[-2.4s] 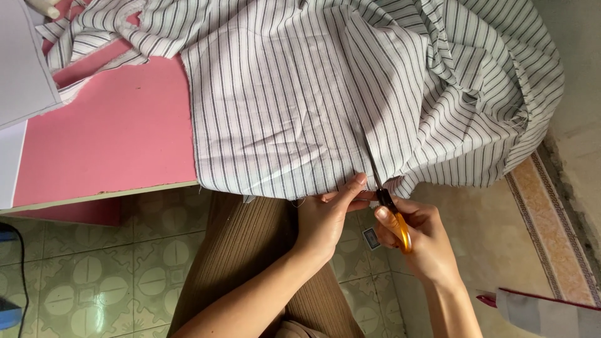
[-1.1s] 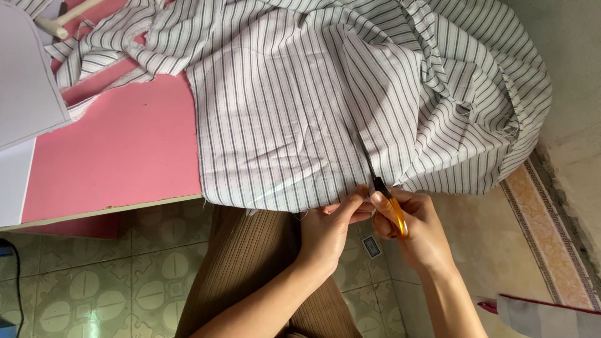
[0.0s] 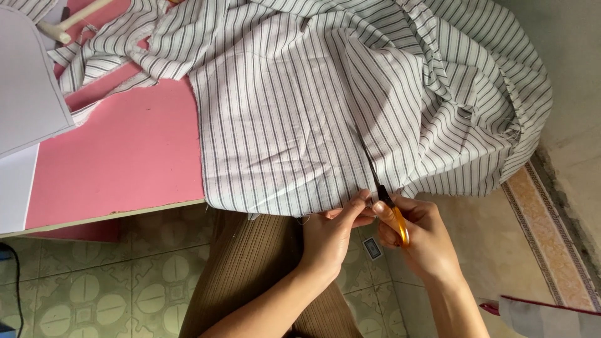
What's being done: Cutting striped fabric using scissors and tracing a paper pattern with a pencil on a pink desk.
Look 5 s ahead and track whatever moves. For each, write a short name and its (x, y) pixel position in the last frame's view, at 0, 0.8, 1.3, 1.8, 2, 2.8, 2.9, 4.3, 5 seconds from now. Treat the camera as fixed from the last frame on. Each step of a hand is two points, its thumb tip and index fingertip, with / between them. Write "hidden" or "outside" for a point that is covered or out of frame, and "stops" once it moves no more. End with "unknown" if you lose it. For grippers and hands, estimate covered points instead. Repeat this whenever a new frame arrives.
orange-handled scissors: (382, 192) (377, 175) (375, 172) (373, 172) (373, 170) (370, 175) (363, 184) stops
large white striped fabric: (338, 101) (338, 98) (336, 97) (333, 97) (334, 97) (333, 99) (331, 102) (326, 102) (326, 101)
left hand: (363, 202)/(366, 196) (366, 196)/(369, 200) (364, 196)/(368, 199) (363, 197)/(365, 198) (363, 196)/(366, 197) (352, 220)/(355, 223) (341, 235)/(344, 238) (352, 247)/(352, 248) (353, 247)/(353, 247)
right hand: (377, 206)/(377, 222) (368, 180)/(377, 206) (365, 179)/(375, 204) (366, 181)/(372, 205) (365, 180)/(369, 204) (362, 182)/(374, 212) (358, 190)/(371, 225) (354, 195)/(377, 225) (354, 199)/(382, 224)

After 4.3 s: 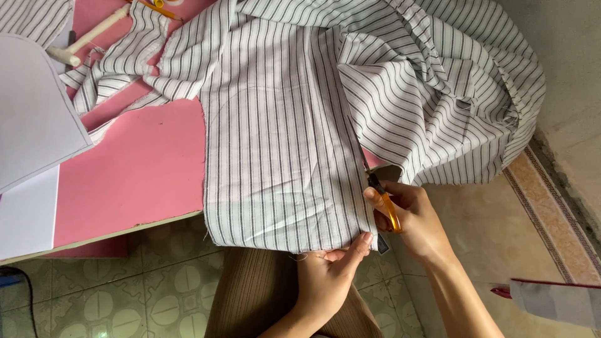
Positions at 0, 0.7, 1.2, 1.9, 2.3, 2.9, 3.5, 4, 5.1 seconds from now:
orange-handled scissors: (374, 181) (373, 182) (372, 183) (370, 167) (369, 166) (371, 168) (376, 168) (358, 171) (351, 175)
large white striped fabric: (331, 103) (331, 103) (330, 103) (328, 102) (326, 100) (326, 102) (326, 103) (317, 100) (313, 100)
left hand: (367, 240)/(366, 240) (368, 240)/(367, 240) (367, 240)/(369, 241) (365, 241)/(366, 247) (361, 239)/(366, 250) (360, 240)/(363, 250) (354, 242)/(358, 250) (310, 285)/(295, 306) (313, 286)/(308, 303)
right hand: (364, 190)/(388, 217) (364, 193)/(394, 215) (363, 195)/(384, 218) (362, 175)/(382, 201) (362, 174)/(383, 199) (365, 178)/(378, 198) (373, 180)/(366, 191) (358, 180)/(367, 206) (347, 183)/(341, 201)

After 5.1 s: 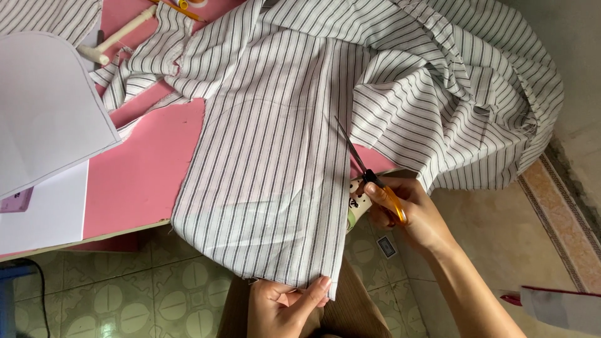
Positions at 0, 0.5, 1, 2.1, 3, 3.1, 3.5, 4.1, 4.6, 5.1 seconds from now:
orange-handled scissors: (370, 177) (370, 179) (371, 179) (377, 179) (374, 171) (372, 175) (365, 193) (364, 205) (349, 198) (348, 196)
large white striped fabric: (334, 103) (334, 104) (334, 103) (334, 104) (332, 103) (330, 105) (325, 108) (321, 111) (316, 109) (315, 108)
left hand: (331, 285)/(324, 302) (329, 283)/(321, 305) (325, 282)/(310, 313) (318, 282)/(290, 319) (308, 297)/(294, 308) (302, 296)/(284, 316) (231, 302)/(207, 300) (251, 310)/(238, 316) (262, 320)/(252, 337) (259, 322)/(254, 333)
right hand: (367, 185)/(359, 203) (368, 192)/(360, 200) (367, 192)/(358, 198) (377, 195)/(361, 194) (377, 181)/(364, 195) (375, 183)/(361, 198) (368, 203)/(355, 214) (369, 219)/(357, 224) (350, 209)/(340, 217) (349, 209)/(338, 215)

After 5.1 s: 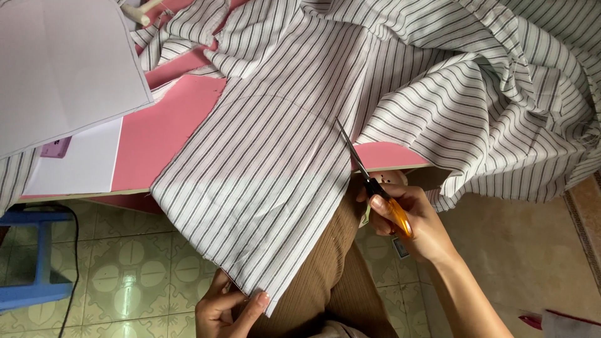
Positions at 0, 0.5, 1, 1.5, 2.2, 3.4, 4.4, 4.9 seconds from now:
orange-handled scissors: (373, 186) (373, 187) (373, 187) (374, 186) (359, 176) (358, 176) (361, 176) (364, 175)
left hand: (266, 297)/(260, 307) (263, 300)/(244, 328) (256, 297)/(251, 310) (246, 295)/(243, 317) (234, 297)/(217, 325) (214, 297)/(214, 305) (196, 291)/(191, 319) (188, 291)/(186, 319)
right hand: (371, 200)/(359, 204) (371, 201)/(368, 214) (371, 203)/(364, 210) (371, 206)/(366, 211) (359, 188)/(348, 192) (358, 189)/(346, 191) (363, 191)/(351, 193) (367, 189)/(354, 192)

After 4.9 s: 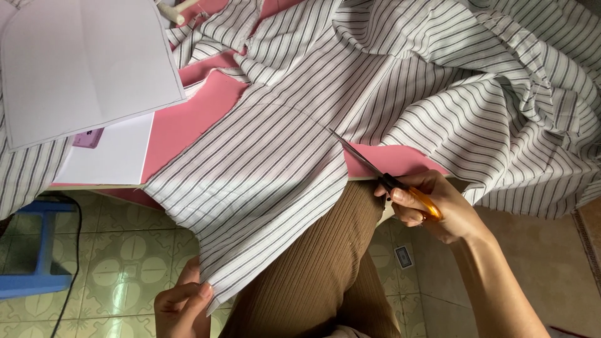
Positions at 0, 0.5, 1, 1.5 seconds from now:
orange-handled scissors: (389, 181) (378, 176) stops
right hand: (392, 195)/(377, 197) (383, 186)/(366, 193) (380, 190)/(367, 194) (380, 191)/(368, 194)

